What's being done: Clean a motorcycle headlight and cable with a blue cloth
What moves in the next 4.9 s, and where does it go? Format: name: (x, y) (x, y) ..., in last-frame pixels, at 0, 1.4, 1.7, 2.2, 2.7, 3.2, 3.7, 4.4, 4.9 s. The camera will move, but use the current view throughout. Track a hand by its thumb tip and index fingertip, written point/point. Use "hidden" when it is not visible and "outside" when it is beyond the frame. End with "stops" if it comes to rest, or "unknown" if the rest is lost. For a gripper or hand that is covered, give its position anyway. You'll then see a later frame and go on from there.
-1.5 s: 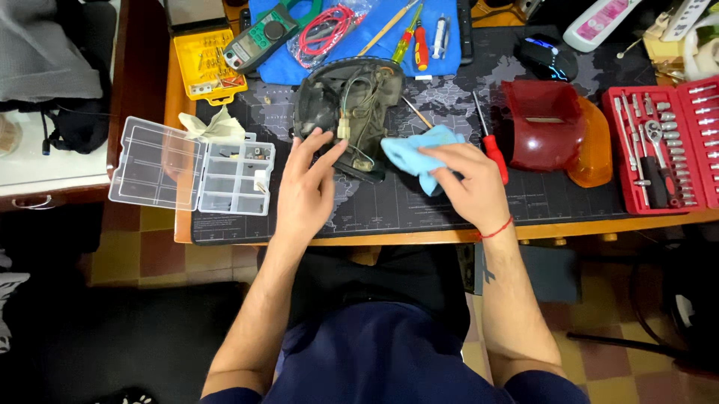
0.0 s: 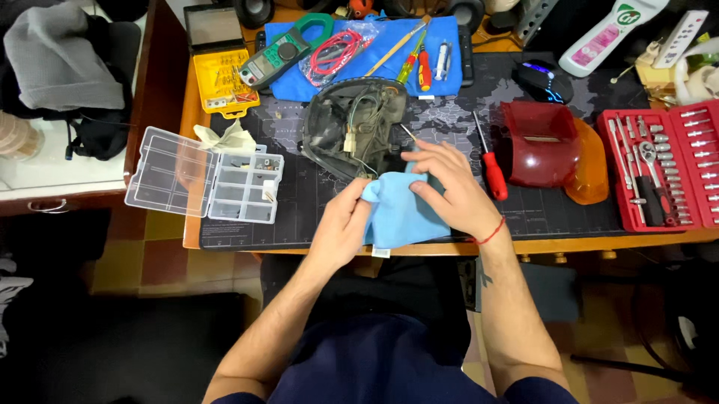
light blue cleaning cloth: (404, 210) (433, 199) (441, 196) (434, 196) (435, 197) (431, 198) (430, 199) (420, 205) (416, 209)
black motorcycle light housing with cable: (354, 127) (352, 132) (344, 131) (336, 137) (339, 134) (336, 134) (339, 133) (337, 145) (338, 145)
left hand: (366, 193)/(383, 191) (345, 184)/(347, 182) (345, 190)/(345, 197) (353, 199)/(349, 206) (355, 203)/(353, 206) (365, 209)/(358, 208) (369, 202)/(358, 212) (353, 203)/(347, 213) (350, 200)/(343, 211)
right hand: (409, 185)/(410, 175) (383, 221)/(391, 183) (420, 182)/(415, 180) (392, 196)/(384, 195) (392, 196)/(386, 192) (386, 201)/(380, 201) (385, 200)/(386, 189) (394, 195)/(383, 194) (387, 190)/(382, 188)

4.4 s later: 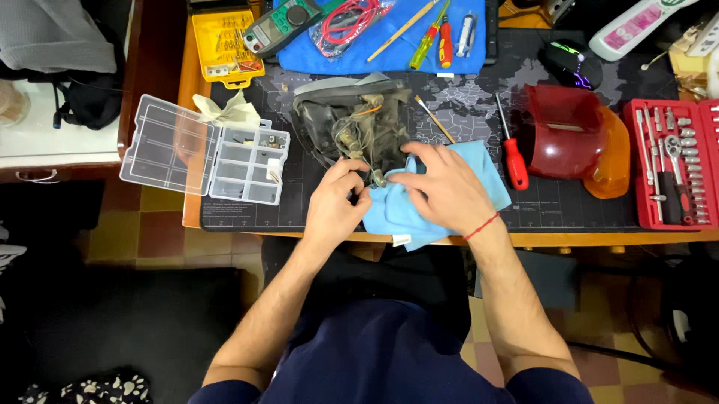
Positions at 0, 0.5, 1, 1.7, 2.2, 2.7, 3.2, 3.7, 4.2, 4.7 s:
light blue cleaning cloth: (436, 194) (431, 198) (425, 199) (425, 199) (426, 199) (438, 196) (461, 177) (464, 178) (462, 181) (450, 183)
black motorcycle light housing with cable: (352, 126) (353, 126) (353, 125) (352, 124) (352, 125) (350, 125) (349, 124) (350, 119) (355, 104) (352, 103)
left hand: (365, 189)/(359, 199) (362, 185)/(354, 197) (353, 187)/(344, 201) (357, 186)/(357, 189) (352, 183)/(366, 185) (361, 187)/(370, 174) (365, 186)/(371, 166) (367, 187)/(371, 157) (368, 182)/(371, 147) (364, 178)/(377, 145)
right hand: (409, 183)/(397, 181) (402, 176)/(397, 174) (397, 186)/(392, 178) (393, 193)/(391, 181) (397, 191)/(395, 187) (426, 170)/(413, 175) (441, 172)/(427, 162) (413, 180)/(402, 175) (409, 182)/(399, 181) (408, 185)/(384, 181)

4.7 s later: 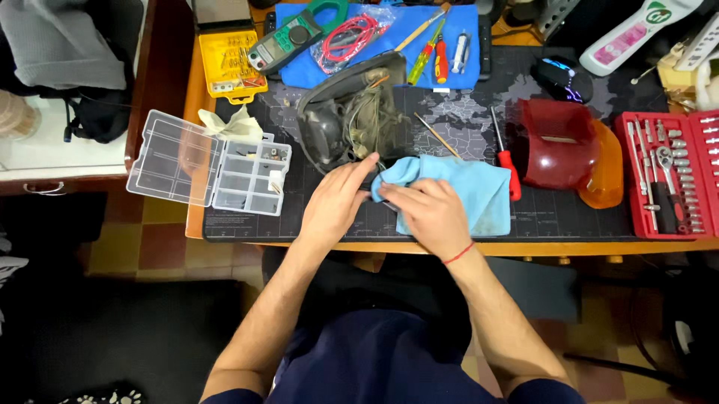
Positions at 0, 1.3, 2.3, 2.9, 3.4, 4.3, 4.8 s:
light blue cleaning cloth: (447, 194) (446, 175) (466, 158) (419, 154) (450, 153) (443, 173) (447, 175)
black motorcycle light housing with cable: (352, 118) (374, 144) (374, 144) (374, 141) (369, 138) (382, 144) (381, 143)
left hand: (363, 190)/(376, 157) (352, 181)/(333, 146) (338, 166)/(301, 127) (333, 167)/(311, 126) (334, 150)/(340, 131) (366, 150)/(362, 140) (374, 95)/(370, 97)
right hand: (406, 196)/(383, 192) (425, 165)/(419, 157) (503, 129)/(512, 123) (350, 149)/(338, 144) (520, 112)/(515, 100) (449, 190)/(452, 179) (458, 184)/(459, 180)

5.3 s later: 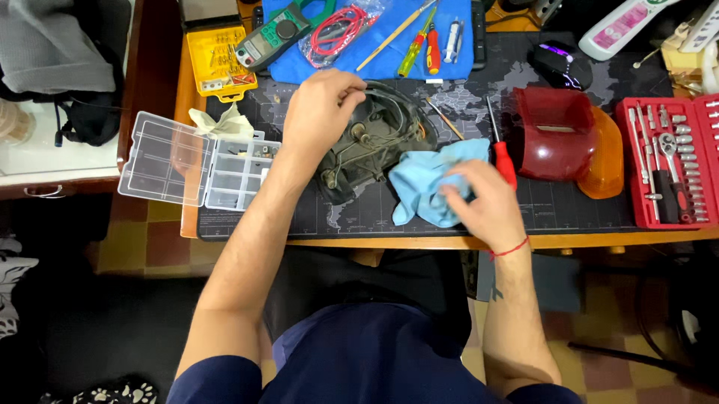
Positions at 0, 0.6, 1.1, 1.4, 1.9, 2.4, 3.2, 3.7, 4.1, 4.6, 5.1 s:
light blue cleaning cloth: (436, 182) (457, 168) (418, 154) (429, 162) (430, 181) (433, 179) (434, 180) (436, 181) (431, 178) (421, 164) (431, 168)
left hand: (359, 92)/(363, 89) (392, 108)/(395, 111) (396, 109)/(404, 113) (401, 109)/(397, 106) (379, 103)/(384, 97) (388, 77)/(383, 28) (399, 136)/(397, 134) (396, 142)/(398, 139) (395, 144)/(398, 140) (384, 148)/(397, 148) (388, 165)/(400, 164)
right hand: (443, 187)/(444, 183) (492, 154)/(493, 145) (414, 137)/(426, 129) (439, 153)/(443, 145) (439, 182)/(428, 165) (441, 178)/(425, 163) (442, 179)/(428, 167) (445, 179)/(431, 167) (452, 170)/(443, 152) (424, 159)/(402, 145) (444, 157)/(430, 147)

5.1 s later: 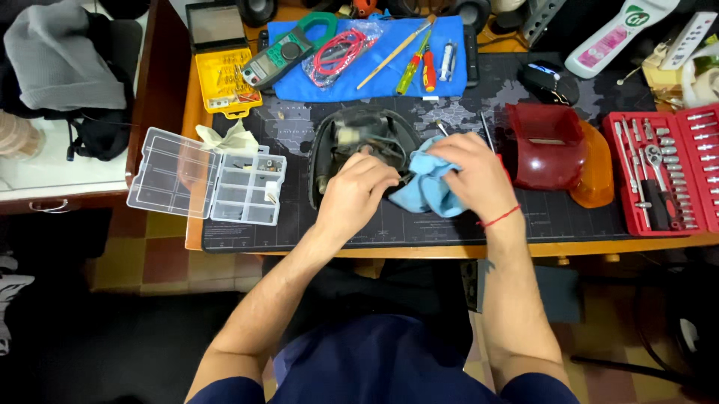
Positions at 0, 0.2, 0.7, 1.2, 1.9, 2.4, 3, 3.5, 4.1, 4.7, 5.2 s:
light blue cleaning cloth: (430, 177) (421, 186) (439, 181) (437, 198) (432, 192) (421, 182) (422, 170) (420, 165) (417, 168) (419, 169) (417, 176)
left hand: (389, 175)/(401, 174) (385, 177)/(393, 174) (393, 180)/(394, 181) (399, 157)/(398, 160) (393, 145)/(390, 147) (391, 148)/(393, 149) (323, 147)/(338, 123) (319, 160)/(316, 113) (317, 161)/(312, 118) (315, 157)/(310, 115) (316, 157)/(314, 111)
right hand: (442, 167)/(428, 157) (422, 176)/(403, 169) (456, 162)/(441, 153) (448, 186)/(444, 173) (457, 183)/(455, 170) (387, 193)/(365, 181) (395, 186)/(370, 169) (385, 180)/(366, 166) (393, 196)/(367, 172) (385, 186)/(360, 168) (380, 190)/(354, 174)

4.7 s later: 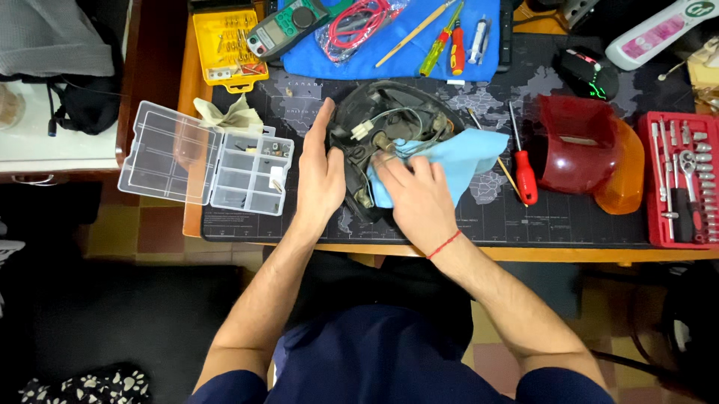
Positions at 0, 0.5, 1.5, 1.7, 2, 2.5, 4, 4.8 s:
light blue cleaning cloth: (440, 166) (437, 173) (476, 175) (481, 176) (450, 175) (449, 175) (447, 173) (468, 178)
left hand: (328, 148)/(325, 99) (329, 147)/(330, 96) (321, 138)/(325, 86) (324, 137)/(330, 91) (337, 149)/(335, 101) (332, 151)/(333, 100) (334, 166)/(312, 114) (338, 156)/(328, 114)
right hand: (401, 182)/(376, 161) (395, 186)/(369, 167) (496, 195)/(472, 172) (486, 171)/(494, 159) (406, 188)/(391, 171) (395, 188)/(391, 169) (407, 194)/(390, 169) (445, 185)/(453, 152)

